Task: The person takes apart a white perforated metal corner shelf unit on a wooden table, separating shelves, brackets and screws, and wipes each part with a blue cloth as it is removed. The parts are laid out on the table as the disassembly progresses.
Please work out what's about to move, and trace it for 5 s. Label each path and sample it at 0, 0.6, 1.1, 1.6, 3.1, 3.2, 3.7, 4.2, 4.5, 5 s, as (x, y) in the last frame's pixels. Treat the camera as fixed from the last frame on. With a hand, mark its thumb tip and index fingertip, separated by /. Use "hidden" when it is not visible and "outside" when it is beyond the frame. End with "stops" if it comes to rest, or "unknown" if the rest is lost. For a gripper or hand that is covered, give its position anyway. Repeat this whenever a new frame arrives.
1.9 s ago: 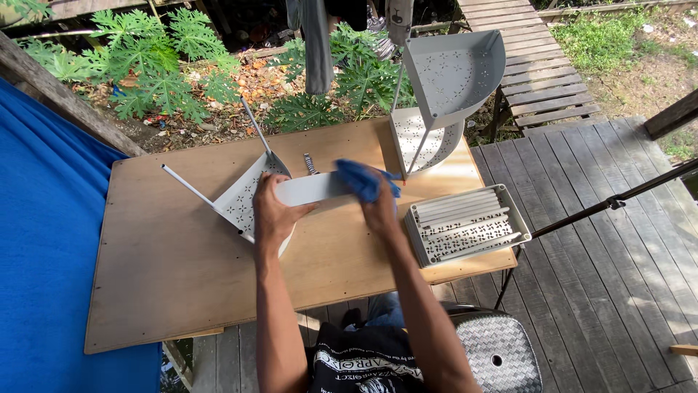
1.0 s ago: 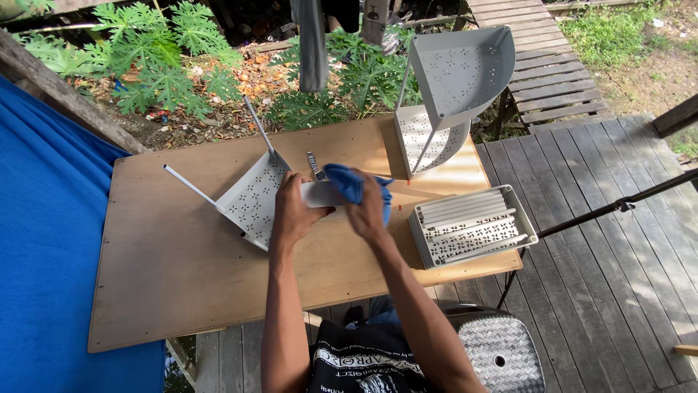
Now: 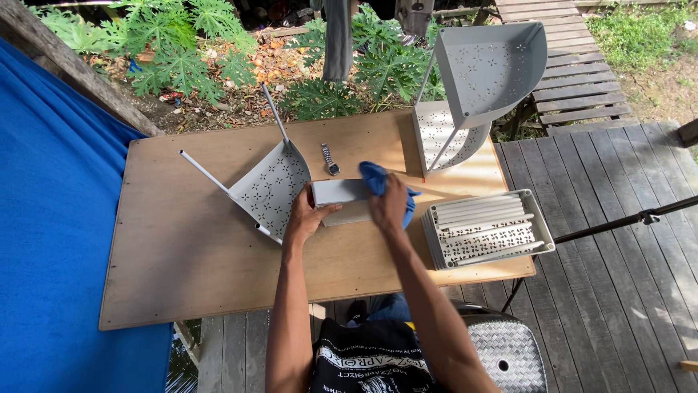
white perforated corner shelf tray: (345, 200) (348, 201) (352, 184) (368, 183) (346, 184) (340, 192) (301, 152) (320, 162) (335, 141) (372, 143)
blue cloth: (384, 188) (393, 192) (383, 158) (440, 177) (393, 188) (367, 196) (390, 209) (379, 226) stops
left hand: (343, 206)/(329, 183) (338, 214)/(328, 191) (354, 192)/(346, 159) (349, 197)/(327, 158) (341, 198)/(324, 173) (345, 200)/(339, 169) (290, 174)/(266, 151) (297, 187)/(293, 159) (303, 170)/(308, 150) (342, 181)/(330, 151)
right hand: (366, 188)/(372, 165) (379, 184)/(380, 171) (363, 164)/(377, 146) (415, 175)/(419, 159) (378, 187)/(375, 163) (354, 202)/(350, 176) (376, 213)/(384, 189) (403, 180)/(412, 153) (406, 164)/(391, 163) (418, 170)/(419, 158)

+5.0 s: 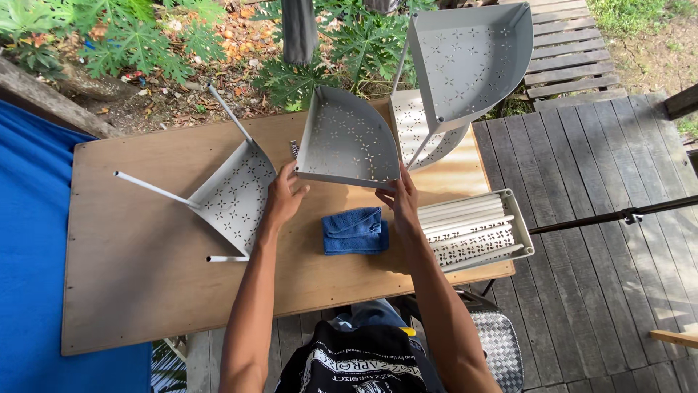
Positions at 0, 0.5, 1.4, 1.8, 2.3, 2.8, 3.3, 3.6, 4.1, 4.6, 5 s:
blue cloth: (354, 231) (354, 231) (354, 231) (354, 231) (354, 231) (354, 231) (354, 231) (354, 231) (354, 231) (356, 229) (370, 198)
white support rod: (227, 259) (227, 259) (227, 259) (227, 259) (232, 262) (241, 257) (235, 251) (292, 215) (325, 208) (296, 195) (255, 191)
left hand: (314, 182)/(299, 150) (327, 182)/(310, 160) (328, 180)/(308, 154) (220, 174)/(208, 158) (278, 250)/(266, 231) (271, 243)/(269, 243) (270, 243)/(263, 237) (284, 244)/(276, 223) (295, 205)/(294, 197) (259, 203)/(259, 200) (221, 193)/(222, 190)
right hand: (395, 168)/(396, 152) (390, 167)/(399, 155) (380, 166)/(412, 162) (278, 167)/(269, 161) (246, 252)/(233, 239) (248, 244)/(263, 238) (251, 231)/(245, 219) (314, 182)/(315, 176) (381, 182)/(369, 185) (342, 241)/(338, 214) (401, 191)/(385, 176)

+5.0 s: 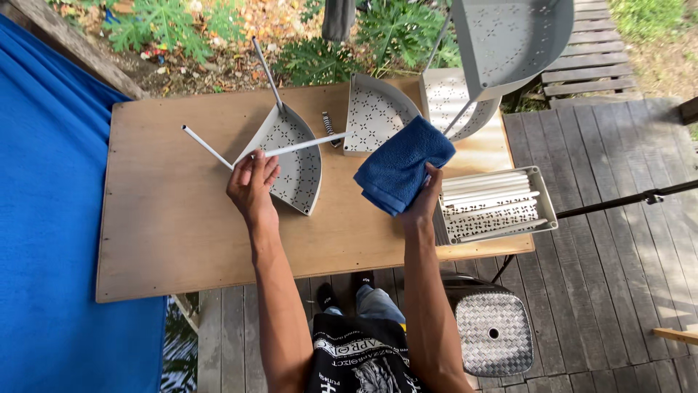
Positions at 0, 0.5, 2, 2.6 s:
blue cloth: (402, 165) (355, 154) (374, 179) (345, 181)
white support rod: (299, 145) (324, 160) (321, 172) (321, 184)
left hand: (259, 152)/(258, 151) (301, 151)/(303, 149) (273, 165)/(277, 164) (299, 153)/(303, 161)
right hand: (430, 162)/(414, 149) (349, 167)/(359, 143) (346, 173)/(356, 155) (329, 180)/(330, 163)

